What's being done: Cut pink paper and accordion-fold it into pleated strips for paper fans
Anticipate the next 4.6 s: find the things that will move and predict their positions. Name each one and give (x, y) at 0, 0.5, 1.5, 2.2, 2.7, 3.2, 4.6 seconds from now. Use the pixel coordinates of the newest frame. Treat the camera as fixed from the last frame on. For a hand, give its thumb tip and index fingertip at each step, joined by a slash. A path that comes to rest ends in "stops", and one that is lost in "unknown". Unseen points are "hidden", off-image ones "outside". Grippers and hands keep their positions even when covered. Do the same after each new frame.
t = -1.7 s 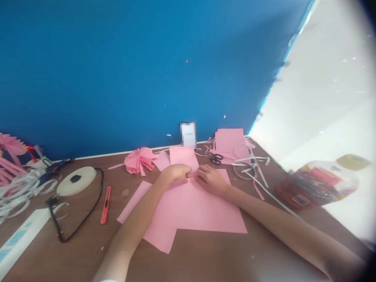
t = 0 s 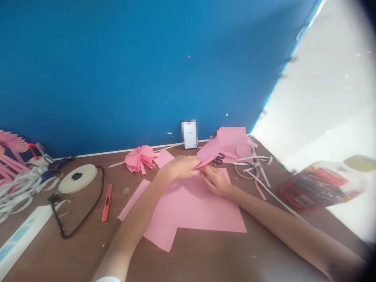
partly pleated pink paper sheet: (208, 153) (200, 143) (192, 163) stops
left hand: (198, 171)/(196, 171) (192, 143)/(194, 143) (187, 183)/(187, 183) (182, 185)/(183, 184) (181, 187)/(181, 181) (180, 187)/(178, 179) (182, 186)/(182, 176)
right hand: (203, 176)/(200, 175) (206, 174)/(200, 172) (196, 182)/(199, 184) (201, 178)/(203, 182) (204, 180)/(201, 178) unknown

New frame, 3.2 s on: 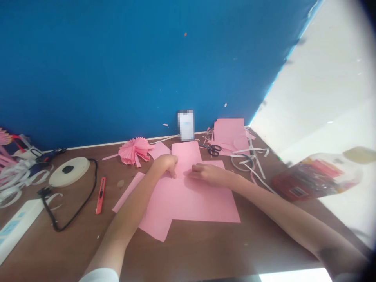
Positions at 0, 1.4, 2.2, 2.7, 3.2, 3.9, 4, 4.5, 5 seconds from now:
partly pleated pink paper sheet: (187, 158) (187, 159) (187, 158) (187, 159) (187, 152) (187, 149) (187, 150) (185, 153) (185, 150)
left hand: (175, 179)/(173, 171) (177, 179)/(178, 169) (173, 179)/(174, 168) (172, 177)/(172, 167) (174, 159)/(167, 163) (191, 178)/(181, 177) (190, 171)/(179, 173) (173, 172)/(167, 168) (170, 175)/(168, 167)

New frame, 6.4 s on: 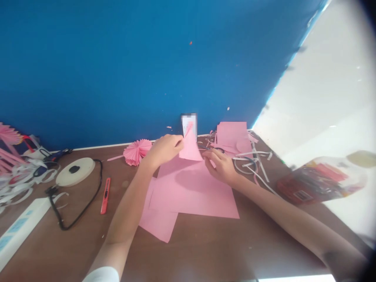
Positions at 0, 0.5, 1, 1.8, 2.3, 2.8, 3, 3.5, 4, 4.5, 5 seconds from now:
partly pleated pink paper sheet: (190, 146) (206, 130) (211, 150) (198, 159) (195, 158) (195, 157) (195, 157) (193, 157) (192, 158) (191, 156) (192, 159)
left hand: (181, 143)/(178, 152) (189, 136)/(193, 129) (200, 159)/(208, 154) (195, 174)/(197, 171) (203, 171)/(205, 170) (206, 171)/(206, 169) (206, 171)/(206, 170) (199, 170)/(202, 170) (199, 169)/(202, 169) (198, 166)/(195, 169) (183, 173)/(184, 173)
right hand: (208, 159)/(202, 156) (208, 152)/(215, 132) (212, 155)/(208, 156) (200, 141)/(197, 133) (191, 139)/(190, 129) (193, 138)/(192, 127) (193, 138)/(192, 127) (196, 138)/(193, 132) (196, 139)/(193, 132) (203, 165)/(200, 164) (203, 168)/(204, 172)

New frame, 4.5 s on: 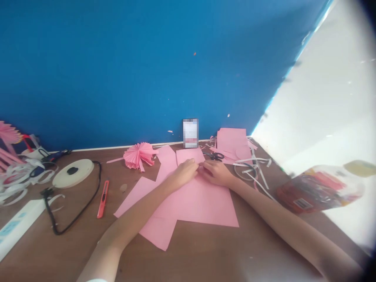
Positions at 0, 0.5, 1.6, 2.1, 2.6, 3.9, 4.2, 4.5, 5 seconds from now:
left hand: (199, 171)/(195, 174) (183, 178)/(185, 178) (182, 180)/(184, 176) (189, 179)/(188, 178) (188, 179)/(187, 177) (195, 179)/(187, 175) (195, 178)/(188, 174) (194, 179)/(188, 174) (186, 184)/(181, 175)
right hand: (203, 171)/(200, 169) (203, 173)/(204, 177) (201, 178)/(200, 179) (204, 177)/(201, 179) (206, 177)/(203, 179) (208, 182)/(204, 184) (208, 184)/(203, 180) (209, 183)/(204, 183) (210, 185)/(206, 188)

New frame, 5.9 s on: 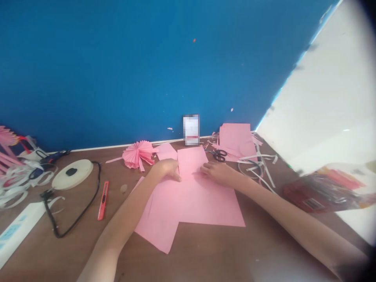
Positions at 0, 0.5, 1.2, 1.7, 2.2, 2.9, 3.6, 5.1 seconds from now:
partly pleated pink paper sheet: (193, 162) (195, 159) (212, 143) (215, 159) (210, 161) (210, 176) (201, 176) (200, 170)
left hand: (182, 182)/(176, 174) (178, 171)/(168, 170) (200, 154)/(202, 158) (206, 164)/(215, 157) (204, 177)/(206, 177) (203, 189)/(206, 190) (195, 187)/(195, 194) (193, 180)/(193, 185)
right hand: (204, 174)/(204, 172) (209, 172)/(209, 174) (206, 165)/(200, 162) unknown

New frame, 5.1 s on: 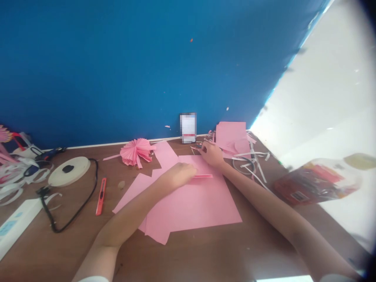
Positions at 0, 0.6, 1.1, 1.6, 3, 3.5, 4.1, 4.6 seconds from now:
left hand: (190, 176)/(189, 181) (194, 190)/(190, 185) (195, 191)/(190, 186) stops
right hand: (200, 149)/(201, 150) (191, 141)/(189, 133) (193, 139)/(191, 128) (195, 140)/(191, 134) (192, 137)/(192, 124) (193, 137)/(191, 129) (192, 137)/(194, 124) (191, 137)/(194, 124)

